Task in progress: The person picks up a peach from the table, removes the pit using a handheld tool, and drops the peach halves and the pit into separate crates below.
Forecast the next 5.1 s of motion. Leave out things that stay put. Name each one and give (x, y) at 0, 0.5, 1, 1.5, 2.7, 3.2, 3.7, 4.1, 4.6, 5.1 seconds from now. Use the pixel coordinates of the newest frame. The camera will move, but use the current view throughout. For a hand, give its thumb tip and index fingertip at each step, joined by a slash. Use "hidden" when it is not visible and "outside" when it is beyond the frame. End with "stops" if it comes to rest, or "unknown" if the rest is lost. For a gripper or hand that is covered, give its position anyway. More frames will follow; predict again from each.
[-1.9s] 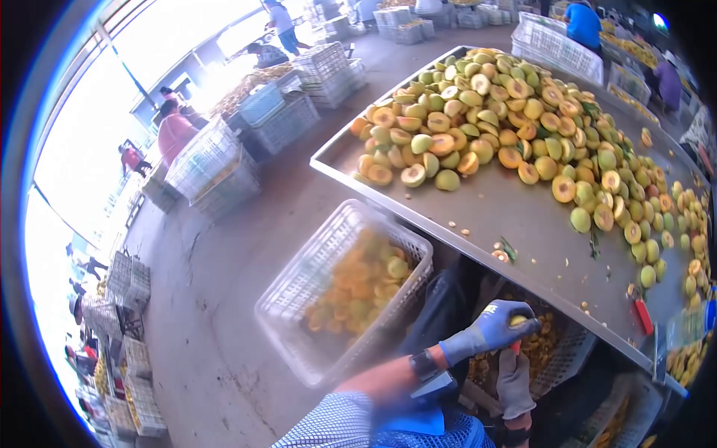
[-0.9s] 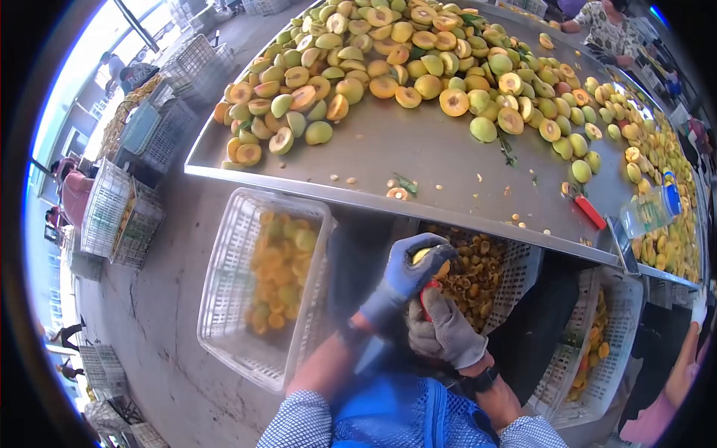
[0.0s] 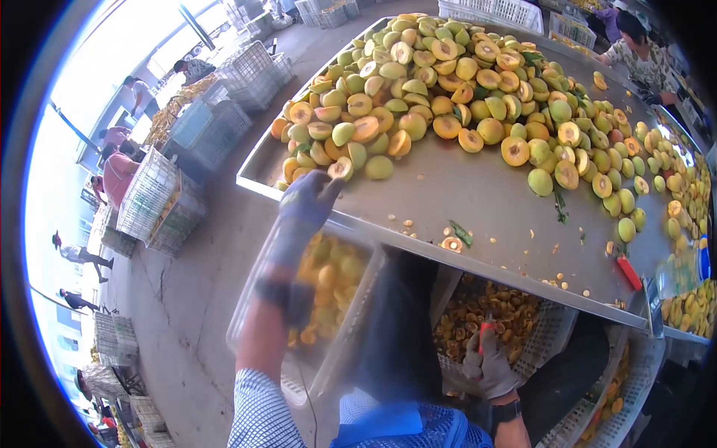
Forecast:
red-handled pitting tool: (486, 332) (464, 312) (479, 309) (471, 316) (467, 333) (467, 340) (501, 338) (476, 338) (483, 304) (494, 312)
pale yellow-green peach half: (339, 169) (380, 199) (465, 286) (469, 290) (463, 306) (467, 314) hidden hidden hidden hidden
green-skinned peach half: (379, 168) (379, 168) (379, 168) (379, 168) (379, 168) (379, 168) (379, 168) (390, 166) (450, 261) (487, 286)
left hand: (340, 184)/(327, 184) (386, 208)/(373, 190) (466, 276)/(475, 266) (469, 275)/(481, 272) (490, 314)/(493, 312) (489, 313)/(495, 318) (405, 288)/(407, 278) (398, 176)/(382, 154) (453, 247)/(462, 236) (484, 271)/(498, 272)
right hand: (485, 339)/(475, 349) (458, 323)/(452, 325) (470, 316)/(472, 305) (462, 320)/(460, 316) (444, 350)/(444, 349) (453, 354)/(466, 345) (501, 338)/(486, 355) (467, 352)/(462, 360) (476, 316)/(478, 311) (484, 319)/(476, 311)

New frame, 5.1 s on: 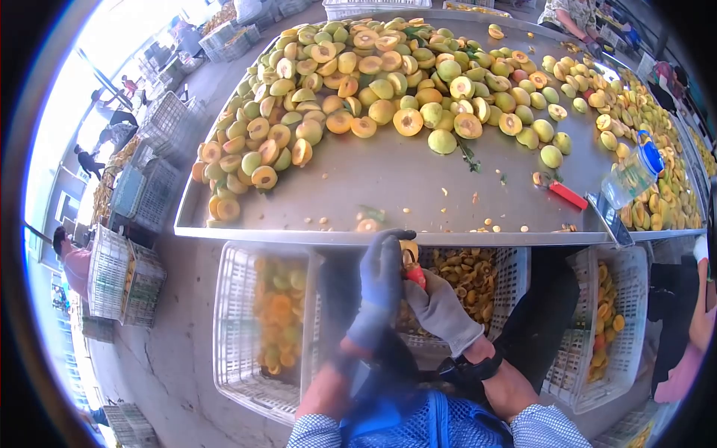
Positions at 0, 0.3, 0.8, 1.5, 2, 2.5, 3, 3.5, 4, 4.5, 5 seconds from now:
red-handled pitting tool: (414, 274) (418, 276) (416, 281) (410, 301) (410, 312) (454, 295) (431, 305) (452, 268) (439, 298) (425, 302) (423, 308)
green-skinned peach half: (408, 253) (415, 254) (413, 262) (399, 276) (414, 287) hidden hidden hidden hidden hidden hidden
yellow-orange peach half: (301, 152) (301, 152) (301, 152) (301, 152) (301, 152) (301, 152) (302, 146) (427, 272) (416, 281) stops
left hand: (388, 238)/(408, 235) (397, 237)/(416, 238) (402, 241)/(416, 247) (423, 271)/(422, 271) (399, 251)/(431, 276) (302, 265)/(309, 264) (315, 155)/(298, 152) (412, 295)/(421, 259) (399, 266)/(408, 259) (409, 266)/(422, 268) (422, 270)/(424, 272)
right hand: (403, 283)/(399, 279) (405, 283)/(400, 284) (407, 287)/(402, 290) (400, 316)/(399, 329) (420, 312)/(415, 341) (442, 303)/(438, 319) (425, 318)/(428, 329) (452, 273)/(440, 285) (435, 305)/(429, 310) (418, 309)/(416, 310) (411, 316)/(404, 321)

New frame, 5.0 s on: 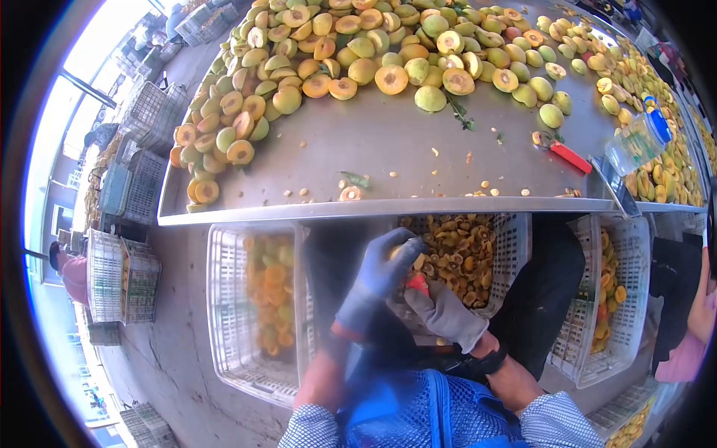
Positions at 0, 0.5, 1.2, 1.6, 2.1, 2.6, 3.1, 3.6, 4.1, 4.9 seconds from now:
red-handled pitting tool: (417, 283) (414, 283) (411, 286) (451, 274) (431, 276) (421, 220) (469, 251) (479, 252) (455, 272) (442, 278)
yellow-orange peach half: (408, 256) (415, 259) (421, 265) hidden hidden hidden hidden hidden hidden hidden
yellow peach half: (240, 152) (240, 152) (240, 152) (240, 152) (255, 149) (391, 217) (445, 251) (450, 250) (417, 245) (430, 262)
left hand: (413, 241)/(416, 243) (412, 238)/(417, 242) (421, 243)/(435, 256) (269, 241)/(277, 241) (258, 154)/(239, 153) (370, 223)/(374, 189) (425, 252)/(428, 234) (433, 273)/(428, 243) (396, 238)/(412, 229) (420, 241)/(427, 235)
right hand: (403, 293)/(396, 298) (400, 291)/(398, 288) (419, 288)/(416, 318) (450, 276)/(445, 297) (422, 287)/(429, 297) (411, 233)/(408, 227) (451, 257)/(438, 259) (458, 261)/(445, 258) (442, 280)/(448, 267) (433, 287)/(437, 278)

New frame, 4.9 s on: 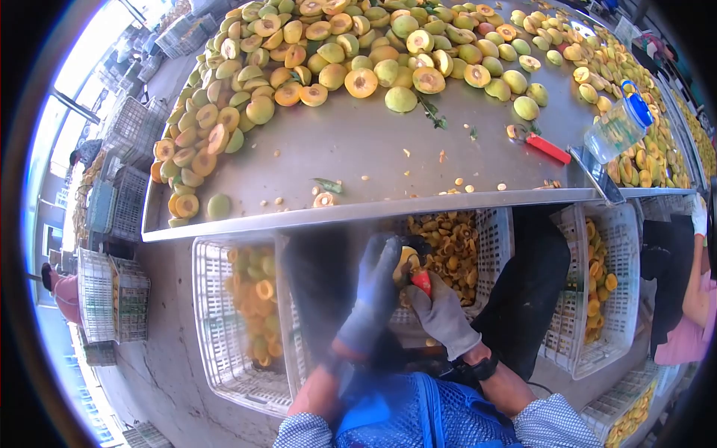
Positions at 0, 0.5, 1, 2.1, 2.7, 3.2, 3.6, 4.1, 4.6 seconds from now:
red-handled pitting tool: (420, 279) (411, 288) (408, 283) (398, 292) (428, 285) (416, 279) (411, 290) (404, 274) (400, 279)
yellow peach half: (406, 263) (410, 264) (394, 258) (405, 272) (353, 264) hidden hidden hidden hidden
green-skinned peach half: (218, 206) (218, 206) (218, 206) (218, 206) (218, 206) (219, 200) (314, 255) (390, 263) (391, 263)
left hand: (394, 243)/(402, 236) (402, 242)/(416, 248) (410, 249)/(412, 249) (405, 248)/(419, 255) (322, 232)/(363, 239) (227, 200)/(210, 190) (288, 241)/(303, 225) (368, 246)/(393, 253) (379, 241)/(392, 251)
right hand: (412, 288)/(415, 280) (402, 294)/(401, 291) (393, 289)/(390, 297) (400, 294)/(398, 323) (422, 294)/(417, 314) (417, 283)/(412, 303) (413, 285)/(405, 309) (398, 282)/(397, 280) (387, 290)/(391, 291)

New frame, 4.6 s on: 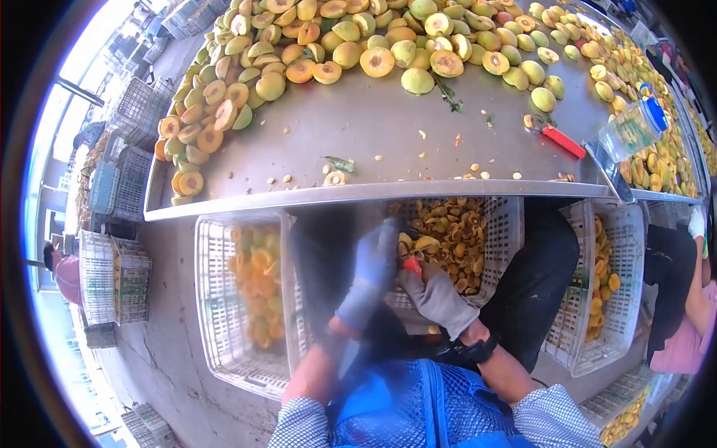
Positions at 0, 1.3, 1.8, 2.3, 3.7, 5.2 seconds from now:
red-handled pitting tool: (411, 264) (412, 275) (409, 281) (436, 281) (388, 251) (417, 285)
green-skinned peach half: (402, 246) (411, 260) (411, 267) (397, 259) hidden hidden
yellow-green peach half: (190, 183) (190, 183) (190, 183) (190, 183) (374, 226) (413, 251)
left hand: (391, 223)/(403, 234) (413, 234)/(414, 249) (422, 247)/(420, 261) (378, 231)/(396, 242) (347, 215)/(366, 205) (405, 217)/(429, 240)
right hand: (398, 275)/(401, 276) (400, 296)/(405, 295) (401, 295)/(396, 311) (452, 274)/(436, 304) (375, 265)/(389, 253) (425, 274)/(418, 286)

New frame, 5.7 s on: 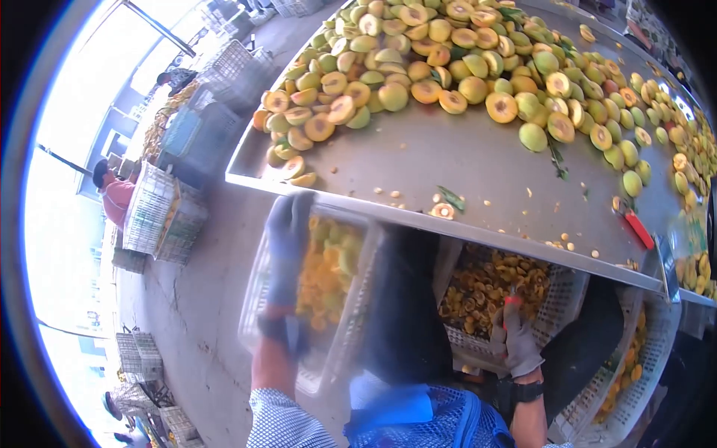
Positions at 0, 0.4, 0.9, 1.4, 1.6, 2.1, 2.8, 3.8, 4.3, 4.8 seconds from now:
red-handled pitting tool: (513, 301) (493, 305) (480, 289) (484, 297) (478, 302) (484, 316) (485, 308) (476, 295) (481, 303) (477, 320)
orange-fleshed peach half: (292, 168) (300, 163) (471, 255) (477, 276) (482, 279) (492, 293) hidden hidden hidden hidden
yellow-orange peach half: (303, 179) (303, 179) (303, 179) (303, 179) (303, 179) (303, 179) (303, 179) (441, 256) (480, 279) (490, 293)
left hand: (309, 200)/(315, 201) (305, 166)/(289, 159) (464, 260)/(454, 245) (469, 255)/(479, 254) (478, 258)/(486, 262) (486, 270)/(496, 281) (319, 238)/(328, 236) (444, 244)/(442, 225) (473, 257)/(485, 261) (497, 268)/(501, 288)
right hand: (513, 304)/(501, 324) (488, 312)/(483, 324) (469, 299)/(468, 288) (475, 306)/(473, 297) (469, 307)/(466, 304) (491, 318)/(476, 341) (488, 307)/(469, 318) (467, 307)/(466, 301) (468, 309)/(474, 299) (487, 317)/(468, 343)

